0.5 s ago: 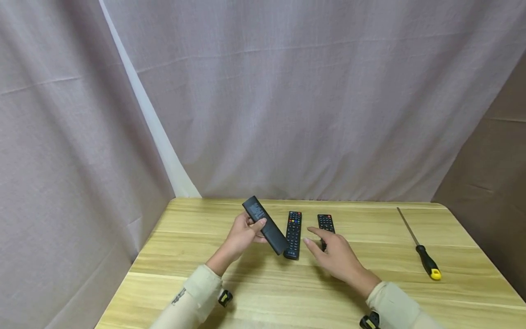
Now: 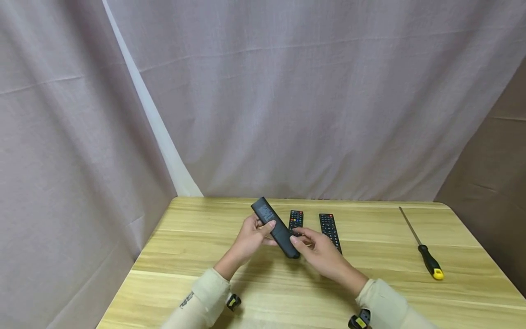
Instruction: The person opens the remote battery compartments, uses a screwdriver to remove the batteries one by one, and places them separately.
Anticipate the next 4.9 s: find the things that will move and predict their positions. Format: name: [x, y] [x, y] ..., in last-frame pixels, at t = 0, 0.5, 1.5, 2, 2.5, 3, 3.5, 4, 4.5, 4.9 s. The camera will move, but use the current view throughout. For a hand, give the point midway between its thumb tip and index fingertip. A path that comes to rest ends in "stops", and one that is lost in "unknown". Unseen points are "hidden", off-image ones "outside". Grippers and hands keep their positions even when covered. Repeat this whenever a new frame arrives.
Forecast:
right hand: [299, 232] [293, 240] stops

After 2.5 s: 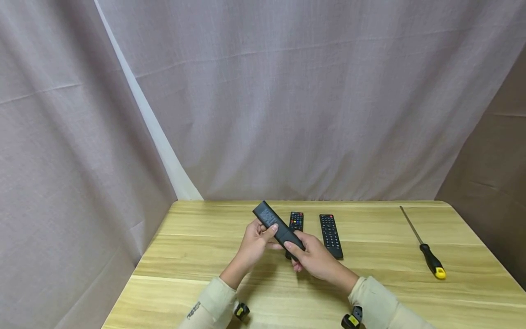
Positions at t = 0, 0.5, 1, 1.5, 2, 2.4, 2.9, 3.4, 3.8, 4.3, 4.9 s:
black remote control: [279, 229] [278, 230] [278, 230] [276, 228] [276, 228] [275, 228] [270, 229] [260, 226] [252, 226] [250, 227] [242, 227]
black battery cover: [293, 242] [294, 242] [293, 243] [294, 241] [294, 241] [294, 240] [295, 240] [301, 243] [305, 243] [303, 239] [300, 236]
left hand: [286, 223] [285, 222] [285, 223] [283, 222] [284, 222] [282, 222] [276, 221] [268, 222] [260, 222] [257, 222] [250, 222]
right hand: [292, 243] [293, 244] [292, 245] [294, 245] [295, 246] [296, 245] [298, 242] [304, 243] [309, 242] [308, 243] [307, 238]

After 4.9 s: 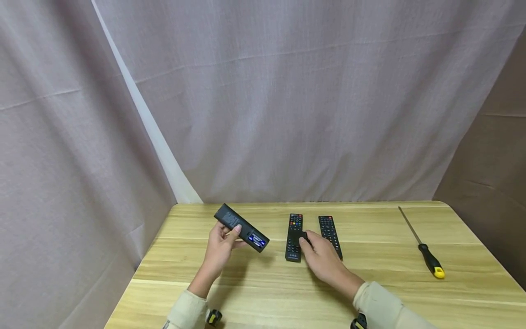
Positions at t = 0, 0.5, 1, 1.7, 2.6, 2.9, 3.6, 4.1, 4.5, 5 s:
black remote control: [242, 228] [236, 230] [235, 228] [236, 227] [234, 227] [233, 227] [234, 227] [229, 229] stops
black battery cover: [299, 238] [282, 243] [274, 246] [268, 250] [269, 242] stops
left hand: [250, 224] [244, 225] [242, 223] [243, 221] [240, 220] [239, 220] stops
right hand: [307, 239] [294, 249] [283, 249] [280, 259] [282, 252] stops

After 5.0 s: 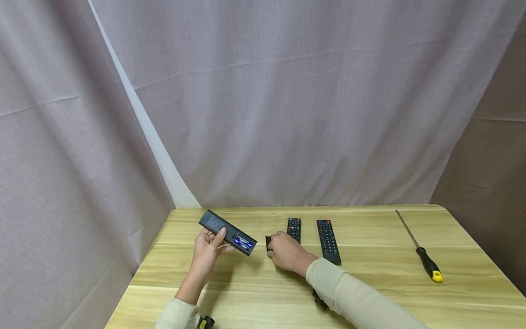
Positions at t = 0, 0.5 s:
right hand: [279, 253] [289, 242]

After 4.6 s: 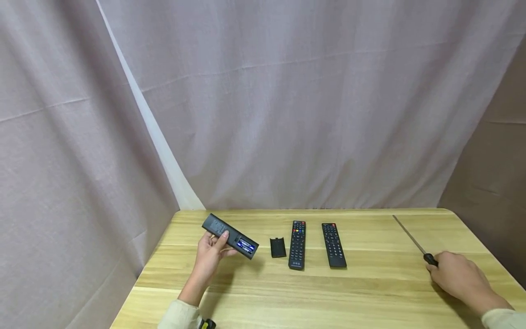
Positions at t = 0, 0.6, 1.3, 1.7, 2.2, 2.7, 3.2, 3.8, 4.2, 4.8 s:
black remote control: [230, 236] [232, 235] [235, 232] [236, 231] [236, 228] stops
screwdriver with black and yellow handle: [427, 255] [412, 247] [347, 250] [316, 257] [308, 263] [308, 265] [309, 270] [306, 269] stops
left hand: [237, 230] [238, 229] [241, 227] [241, 224] stops
right hand: [439, 266] [426, 256] [364, 252] [336, 256] [327, 264] [326, 267] [328, 271] [326, 273] [325, 272] [321, 271]

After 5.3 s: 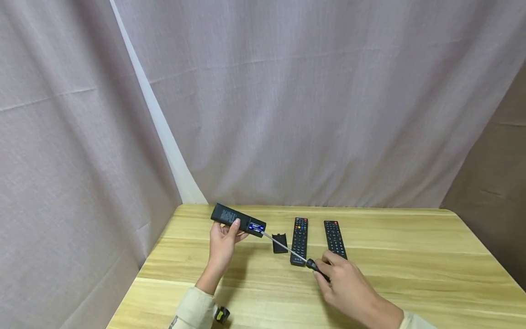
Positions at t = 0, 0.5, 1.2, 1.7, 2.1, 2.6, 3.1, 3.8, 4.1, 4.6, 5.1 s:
small blue and silver battery: hidden hidden hidden hidden hidden hidden [254, 231] [264, 263] stops

